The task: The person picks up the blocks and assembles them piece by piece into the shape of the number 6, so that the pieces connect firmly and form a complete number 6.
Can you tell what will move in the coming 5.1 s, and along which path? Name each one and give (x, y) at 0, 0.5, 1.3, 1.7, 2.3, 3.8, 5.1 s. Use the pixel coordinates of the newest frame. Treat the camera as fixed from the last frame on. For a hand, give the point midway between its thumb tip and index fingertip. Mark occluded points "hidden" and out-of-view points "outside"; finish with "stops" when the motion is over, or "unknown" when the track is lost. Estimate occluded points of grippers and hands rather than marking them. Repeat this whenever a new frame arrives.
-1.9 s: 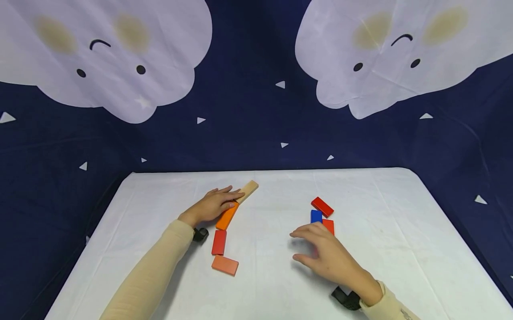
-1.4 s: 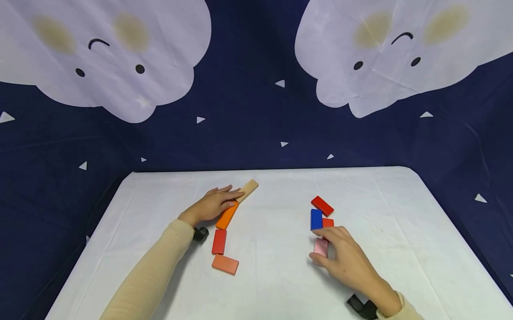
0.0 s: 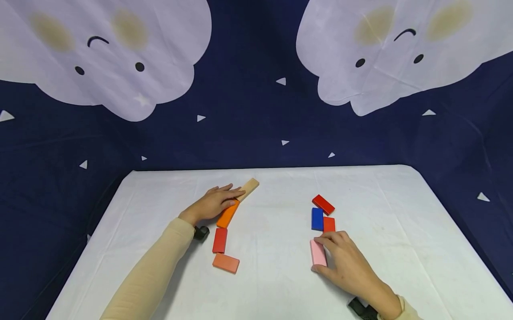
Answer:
pink block: (318, 253) (315, 252) (301, 253) (293, 256) (284, 260) (264, 267) (260, 261)
right hand: (314, 255) (311, 254) (297, 255) (290, 260) (281, 263) (262, 269) (261, 260)

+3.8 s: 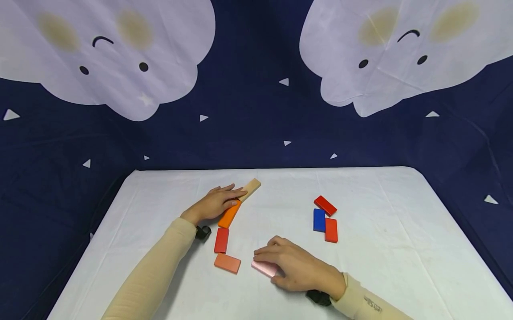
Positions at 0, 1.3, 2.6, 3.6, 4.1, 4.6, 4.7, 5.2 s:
pink block: (265, 268) (261, 262) (252, 261) stops
right hand: (263, 269) (262, 261) (252, 265) (265, 254) (288, 243) (308, 234) (312, 232) (325, 227)

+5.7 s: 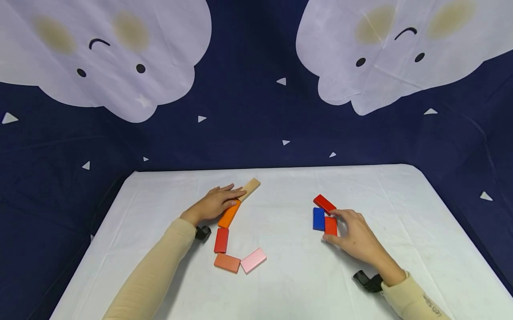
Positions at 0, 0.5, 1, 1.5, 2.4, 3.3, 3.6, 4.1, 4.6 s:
orange-red block: (330, 227) (331, 227) (331, 227) (331, 226) (322, 227) (303, 230) (299, 231) (291, 235) (283, 239)
right hand: (328, 225) (329, 227) (329, 227) (330, 227) (320, 227) (302, 231) (297, 233) (289, 237) (281, 243)

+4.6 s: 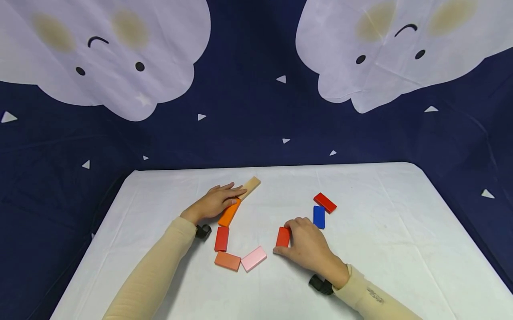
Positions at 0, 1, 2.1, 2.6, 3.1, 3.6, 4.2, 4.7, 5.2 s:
orange-red block: (283, 237) (277, 240) (271, 240) stops
right hand: (281, 241) (279, 243) (274, 244) (274, 245) (285, 234) (307, 219) (318, 216) stops

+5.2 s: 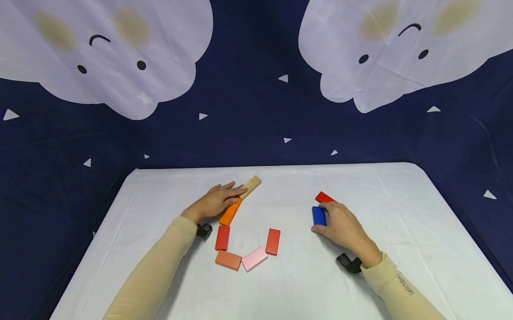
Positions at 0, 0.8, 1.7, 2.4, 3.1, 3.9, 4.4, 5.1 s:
blue block: (318, 216) (314, 216) (298, 212) (285, 212) (274, 215) (269, 216) stops
right hand: (317, 217) (313, 218) (296, 214) (283, 214) (272, 216) (267, 217) stops

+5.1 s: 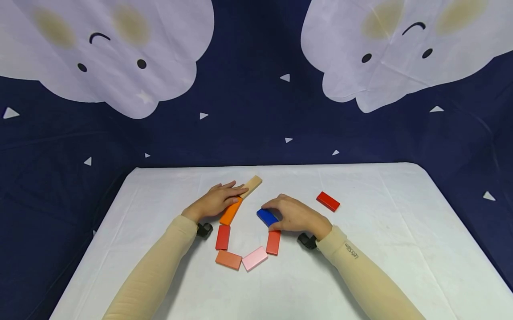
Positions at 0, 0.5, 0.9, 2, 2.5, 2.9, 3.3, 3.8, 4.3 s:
dark red block: (328, 202) (328, 202) (328, 202) (328, 202) (328, 202) (326, 205) (326, 206) (324, 205) (318, 205)
right hand: (265, 219) (265, 220) (268, 215) (318, 202) (331, 204) (330, 206) (325, 205) (322, 205) (315, 205)

